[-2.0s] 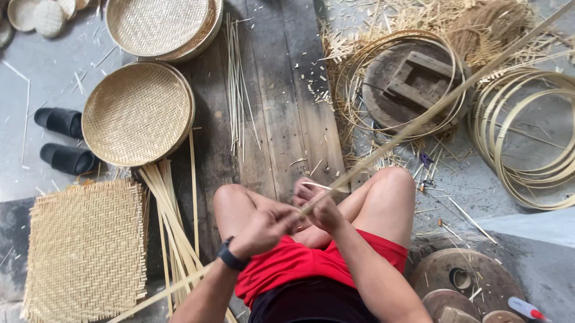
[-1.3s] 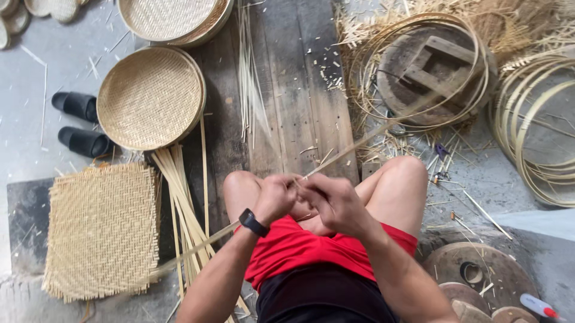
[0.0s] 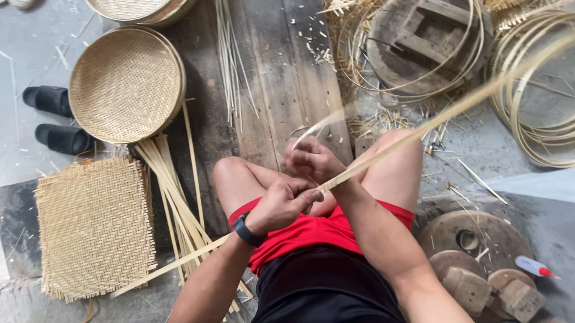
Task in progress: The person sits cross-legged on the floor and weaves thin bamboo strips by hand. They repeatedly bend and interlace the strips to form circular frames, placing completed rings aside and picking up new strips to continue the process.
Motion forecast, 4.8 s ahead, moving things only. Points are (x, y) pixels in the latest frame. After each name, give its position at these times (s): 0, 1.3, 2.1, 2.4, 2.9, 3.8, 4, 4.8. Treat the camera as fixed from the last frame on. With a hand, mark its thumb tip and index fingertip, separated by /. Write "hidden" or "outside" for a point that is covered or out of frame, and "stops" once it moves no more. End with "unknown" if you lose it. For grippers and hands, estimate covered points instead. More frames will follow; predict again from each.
long bamboo hoop strip: (323, 187) (149, 120) (270, 146) (284, 151) (279, 145) (301, 135) (304, 135) (298, 138)
thin bamboo binding strip: (316, 127) hidden (295, 154) (326, 96) (292, 144) (237, 99) (271, 121) (338, 212)
left hand: (316, 193)/(318, 202) (175, 105)/(156, 94) (275, 168)/(273, 159) (283, 154)/(280, 148) (279, 149)/(282, 144) (299, 134)/(291, 153) (301, 139)/(297, 151) (292, 146)/(291, 140)
right hand: (290, 150)/(288, 156) (299, 156)/(287, 156) (272, 133)/(280, 132) (281, 138)/(286, 137) (297, 146)/(298, 139) (303, 148)/(302, 148) (303, 150)/(302, 150) (316, 182)/(322, 192)

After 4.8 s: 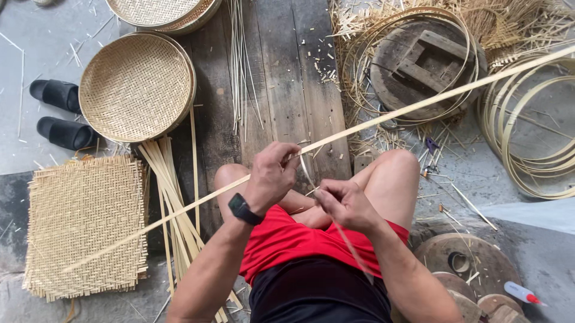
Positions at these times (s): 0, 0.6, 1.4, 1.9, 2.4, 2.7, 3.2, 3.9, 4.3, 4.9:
long bamboo hoop strip: (304, 150) (307, 159) (324, 187) (327, 211) (335, 191) (313, 194) (307, 202) (287, 190) (323, 101) (331, 93)
thin bamboo binding strip: (337, 224) (308, 166) (557, 150) outside (569, 108) (334, 174) (342, 181) (322, 179) (310, 161) (309, 163)
left hand: (297, 156)/(297, 151) (304, 162)/(298, 166) (287, 199)/(282, 197) (138, 208)/(149, 201) (30, 148)/(45, 153) (260, 150)/(267, 154) (294, 164)/(294, 173) (272, 172)/(279, 179) (285, 161)/(296, 156) (286, 162)/(297, 160)
right hand: (318, 194)/(323, 204) (298, 150)/(292, 151) outside outside (537, 82)/(546, 69) (312, 164)/(293, 164) (326, 168)/(313, 163) (329, 178)/(322, 160) (321, 168)/(320, 161) (324, 171)/(327, 169)

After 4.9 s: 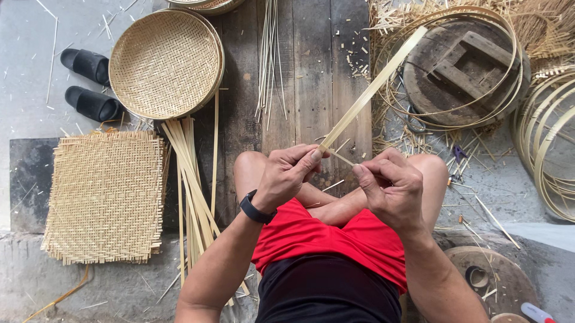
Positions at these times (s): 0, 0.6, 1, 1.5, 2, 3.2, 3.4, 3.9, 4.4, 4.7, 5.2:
long bamboo hoop strip: (373, 88) (375, 106) (406, 148) (372, 129) (394, 162) (385, 138) (338, 117) (402, 158) (351, 110) (367, 95) (330, 91)
thin bamboo binding strip: (341, 158) (347, 166) (338, 167) (333, 131) (292, 126) (306, 152) (287, 141) (307, 143) (275, 154) (279, 146) (285, 134)
left hand: (316, 154)/(326, 154) (324, 161)/(332, 162) (340, 184)/(343, 189) (325, 175)/(322, 177) (325, 192)/(325, 191) (316, 174)/(322, 168) (312, 167)/(316, 162) (329, 200)/(332, 199) (313, 169)/(311, 169) (303, 164)/(311, 167) (318, 166)/(322, 155)
right hand: (356, 168)/(360, 166) (363, 175)/(364, 176) (339, 155)/(339, 157) (339, 157)/(341, 157) (323, 148)/(316, 154) (321, 166)/(313, 165) (331, 168)/(332, 163) (322, 161)/(318, 168) (330, 175)/(329, 166) (346, 161)/(338, 161) (331, 170)/(334, 151)

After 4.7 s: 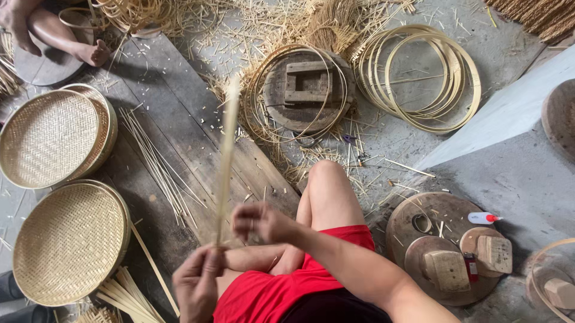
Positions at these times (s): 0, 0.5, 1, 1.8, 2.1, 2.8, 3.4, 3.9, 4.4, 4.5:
long bamboo hoop strip: (225, 166) (190, 186) (261, 161) (224, 257) (271, 270) (183, 295) (193, 304) (187, 293) (177, 278) (175, 264)
thin bamboo binding strip: (167, 261) (173, 245) (239, 203) (304, 199) (323, 198) (155, 222) (171, 252) (251, 222) (177, 200) (141, 193)
left hand: (212, 252)/(222, 248) (226, 243)/(224, 232) (222, 232)/(209, 220) (239, 233)/(240, 228) (244, 226)/(243, 223) (241, 207)/(244, 200) (238, 210)/(249, 205) (243, 205)/(248, 218) (244, 207)/(257, 213) (248, 208)/(262, 216)
right hand: (234, 229)/(230, 232) (232, 241)/(225, 226) (225, 224)/(216, 227) (234, 236)/(232, 227) (234, 218)/(239, 214) (251, 221)/(246, 213) (249, 213)/(256, 211) (250, 220)/(256, 216) (252, 206)/(250, 204) (251, 206)/(248, 210)

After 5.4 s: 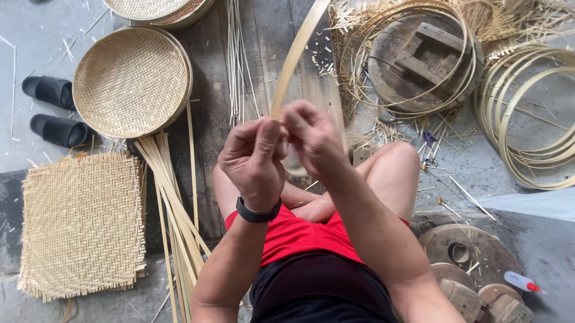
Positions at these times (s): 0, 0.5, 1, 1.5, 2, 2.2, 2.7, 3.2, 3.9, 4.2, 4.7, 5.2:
long bamboo hoop strip: (292, 63) (369, 148) (314, 136) (348, 80) (369, 186) (370, 198) (372, 176) (370, 163) (312, 127) (368, 87) hidden hidden
left hand: (267, 129)/(269, 127) (268, 142)/(271, 151) (211, 130)/(221, 135) (281, 140)/(286, 127) (300, 150)/(304, 169) (292, 138)/(295, 159) (273, 127)/(280, 152) (273, 137)/(279, 156) (216, 147)/(227, 161) (229, 168)/(220, 164) (198, 243)/(188, 243) (210, 237)/(196, 237)
right hand: (290, 111)/(287, 118) (293, 126)/(296, 130) (410, 117)/(428, 104) (355, 143)/(349, 139) (320, 161)/(360, 135) (308, 150)/(350, 140) (363, 96)/(389, 110) (429, 81)/(432, 78) (430, 122)/(400, 125) (413, 118)/(402, 123) (397, 124)/(396, 120) (394, 127)/(393, 125)

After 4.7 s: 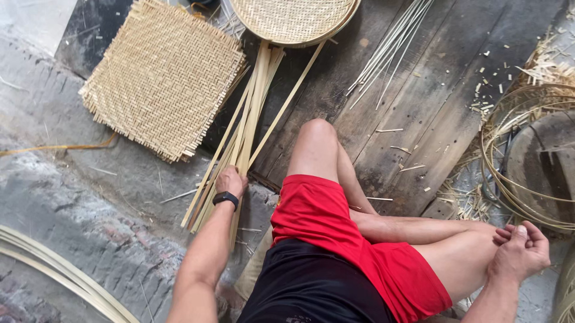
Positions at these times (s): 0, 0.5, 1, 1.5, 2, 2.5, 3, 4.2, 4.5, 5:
flat bamboo strip: hidden hidden (272, 142) (264, 152) (286, 149) (292, 145) (400, 130) (377, 134) (416, 156) (454, 180)
flat bamboo strip: hidden hidden hidden hidden (239, 121) (239, 121) (239, 134) (320, 137) (316, 204) (362, 202)
left hand: (247, 171)/(238, 164) (262, 174)/(249, 165) (263, 180)/(256, 176) (263, 178)/(259, 169) (256, 173)/(258, 167) (253, 171)/(253, 166) (230, 170)/(229, 168) (278, 189)/(286, 182) (237, 217)/(226, 209) (347, 201)/(353, 202)
right hand: (523, 218)/(525, 214) (515, 218)/(517, 215) (503, 219)/(503, 213) (343, 193)/(340, 189) (273, 201)/(273, 205) (275, 206)/(277, 210) (377, 183)/(373, 173) (347, 179)/(348, 170) (385, 183)/(386, 176) (423, 189)/(426, 183)

